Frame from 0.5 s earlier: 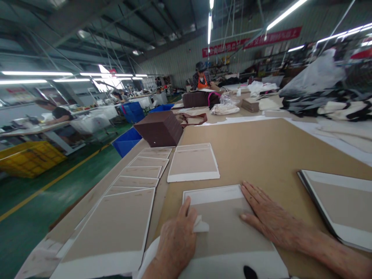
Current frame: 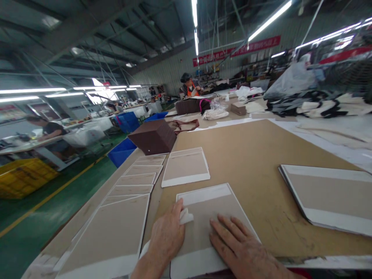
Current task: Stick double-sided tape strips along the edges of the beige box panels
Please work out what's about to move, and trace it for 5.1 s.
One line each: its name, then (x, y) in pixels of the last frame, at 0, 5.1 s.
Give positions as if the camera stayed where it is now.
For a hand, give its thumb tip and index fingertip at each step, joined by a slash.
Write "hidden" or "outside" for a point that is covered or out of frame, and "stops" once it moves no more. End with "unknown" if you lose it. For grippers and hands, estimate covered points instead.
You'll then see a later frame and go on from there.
beige panel with dark brown back: (209, 226) (301, 193)
bundle of white tape strips: (184, 218) (205, 243)
left hand: (179, 219)/(183, 202) (230, 234)/(218, 238)
right hand: (223, 263)/(207, 236) (240, 230)/(236, 232)

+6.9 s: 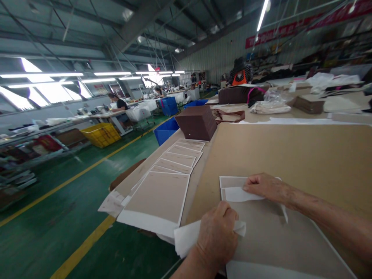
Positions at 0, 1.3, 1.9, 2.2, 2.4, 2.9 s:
bundle of white tape strips: (203, 234) (200, 231) (200, 228) (199, 227) (200, 226) (213, 222)
left hand: (230, 230)/(237, 223) (229, 227)/(232, 200) (227, 227)/(230, 199) (227, 227)/(230, 199) (226, 226)/(230, 199) (225, 222)/(230, 198)
right hand: (244, 188)/(250, 193) (283, 190)/(281, 187) (283, 196)/(284, 192) (283, 194)/(285, 191) (280, 195)/(275, 185) (274, 228)/(279, 196)

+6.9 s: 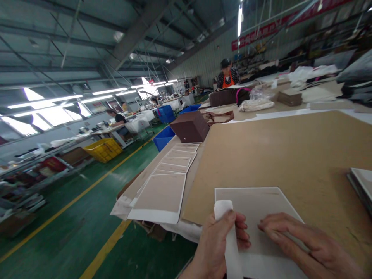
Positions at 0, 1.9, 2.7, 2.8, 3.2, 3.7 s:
bundle of white tape strips: (228, 229) (227, 226) (227, 226) (228, 225) (229, 223) (226, 221)
white tape strip: hidden (291, 190) (244, 195) (243, 195) (242, 195) (249, 191)
left hand: (237, 210)/(243, 220) (256, 237)/(235, 238) (224, 227)/(227, 221) (224, 227)/(228, 220) (227, 224)/(226, 199) (221, 225)/(226, 201)
right hand: (272, 240)/(262, 235) (290, 183)/(287, 188) (233, 189)/(239, 194) (233, 190)/(239, 194) (232, 189)/(237, 194) (264, 186)/(266, 187)

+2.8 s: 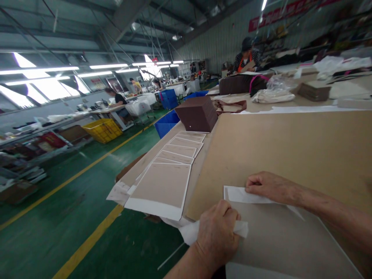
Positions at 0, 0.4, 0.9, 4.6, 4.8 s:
bundle of white tape strips: (237, 229) (239, 227) (235, 224) (139, 188) (139, 189)
white tape strip: (259, 198) (257, 197) (265, 193) hidden hidden
left hand: (233, 231)/(238, 223) (237, 227)/(237, 199) (230, 228)/(235, 200) (146, 189)/(142, 186) (144, 190)/(141, 185)
right hand: (247, 190)/(252, 195) (244, 189)/(250, 194) (286, 191)/(285, 191) (218, 213)/(212, 198) (187, 187)/(186, 175)

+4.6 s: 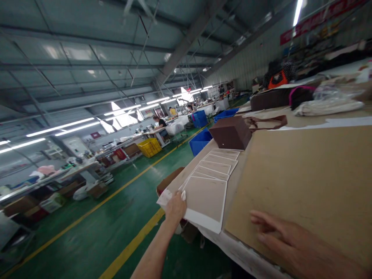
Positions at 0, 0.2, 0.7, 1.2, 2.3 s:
beige panel with white border: (203, 201) (204, 202) (205, 202) (206, 202) (198, 192)
bundle of white tape strips: (181, 196) (181, 197) (182, 198) (186, 199) (193, 225)
left hand: (186, 198)/(183, 195) (185, 198)/(183, 194) (183, 200)/(183, 192) (187, 200)/(189, 194) (195, 219)/(203, 209)
right hand: (261, 232)/(253, 216) (225, 200)/(224, 190) (224, 184)/(226, 177) (225, 185)/(226, 179) (221, 183)/(222, 181)

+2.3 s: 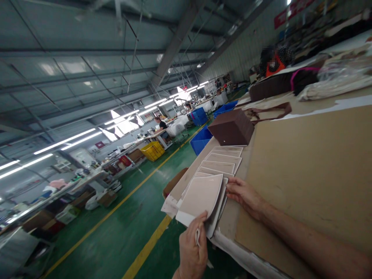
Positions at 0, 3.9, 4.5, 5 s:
beige panel with white border: (201, 199) outside stops
bundle of white tape strips: (198, 236) outside (337, 253) (320, 243)
left hand: (200, 229)/(207, 218) outside outside/(371, 247) outside

